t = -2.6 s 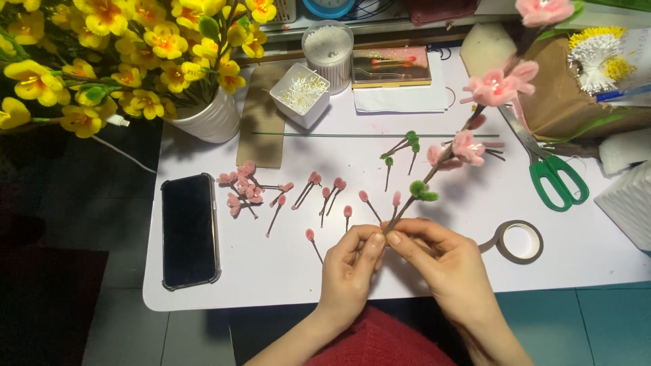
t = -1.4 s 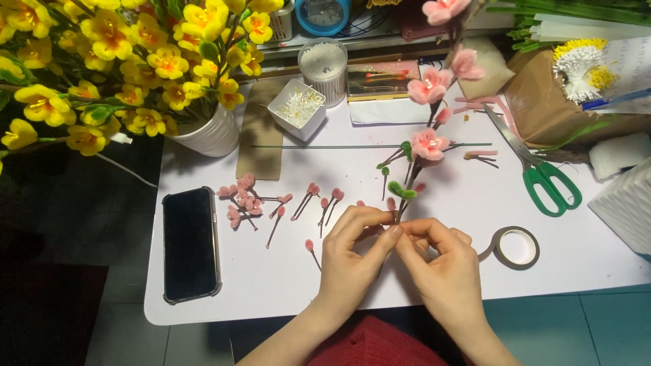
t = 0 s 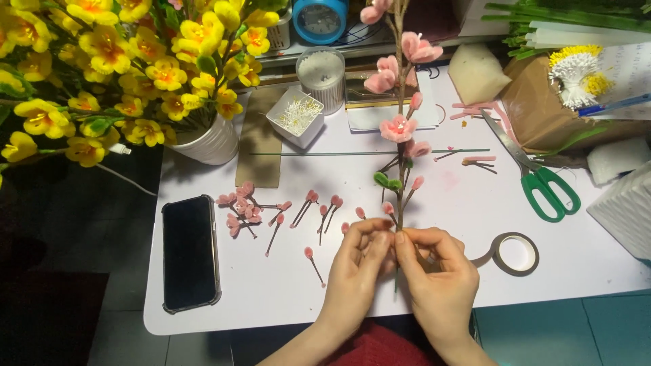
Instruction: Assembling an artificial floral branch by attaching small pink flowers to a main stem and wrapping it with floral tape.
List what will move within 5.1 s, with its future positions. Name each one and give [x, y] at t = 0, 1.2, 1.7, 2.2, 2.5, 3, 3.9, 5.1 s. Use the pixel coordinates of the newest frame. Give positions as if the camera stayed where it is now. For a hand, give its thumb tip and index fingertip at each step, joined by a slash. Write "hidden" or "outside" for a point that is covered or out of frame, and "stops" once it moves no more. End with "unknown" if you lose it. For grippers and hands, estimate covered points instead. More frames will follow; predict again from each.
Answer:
pink blossom branch: [401, 127] [459, 131] [442, 132] [441, 129] [445, 133] [417, 127] [449, 138] [474, 138]
left hand: [384, 237]/[389, 228] [379, 254]/[380, 262] [376, 251]/[378, 258] [380, 240]/[374, 244] [375, 233]/[375, 239] [373, 234]/[383, 240] [393, 255]/[398, 250] [395, 269]/[397, 272]
right hand: [402, 240]/[403, 237] [388, 250]/[381, 252] [385, 245]/[381, 244] [392, 236]/[380, 231] [392, 237]/[392, 230] [386, 241]/[382, 229] [399, 258]/[376, 238] [389, 248]/[398, 256]

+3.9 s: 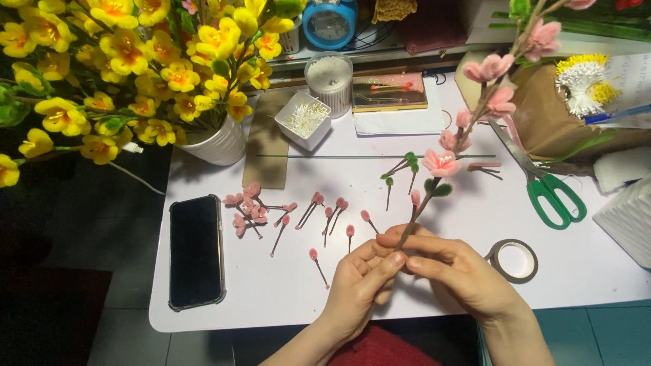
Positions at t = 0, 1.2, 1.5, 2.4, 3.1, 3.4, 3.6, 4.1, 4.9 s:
pink blossom branch: [458, 142] [482, 143] [459, 139] [448, 153] [466, 167] [478, 171] [483, 170] [494, 147] [471, 120]
left hand: [400, 257]/[405, 252] [401, 271]/[403, 274] [396, 262]/[406, 264] [403, 281]/[409, 285] [428, 281]/[427, 284] [424, 284]/[425, 289] [421, 288]/[423, 290] [418, 297]/[414, 301] unknown
right hand: [405, 260]/[382, 240] [395, 250]/[404, 258] [408, 236]/[393, 257] [403, 248]/[417, 264] [411, 239]/[439, 252] [417, 253]/[429, 266] [402, 252]/[425, 266] [411, 265]/[420, 271] [399, 259]/[421, 259]

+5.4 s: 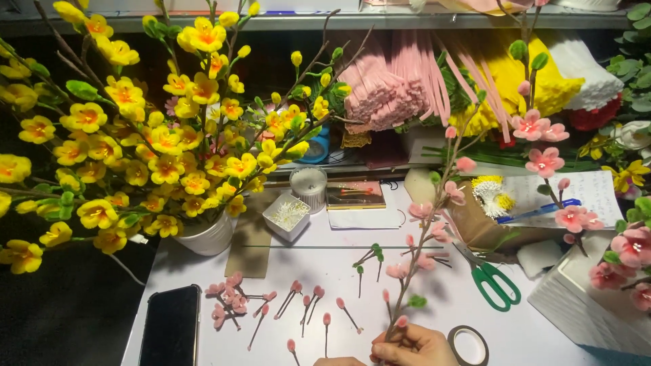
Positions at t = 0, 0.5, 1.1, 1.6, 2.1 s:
pink blossom branch: [429, 219] [425, 266] [382, 284] [392, 291] [398, 297]
right hand: [373, 348]/[374, 344] outside outside outside outside

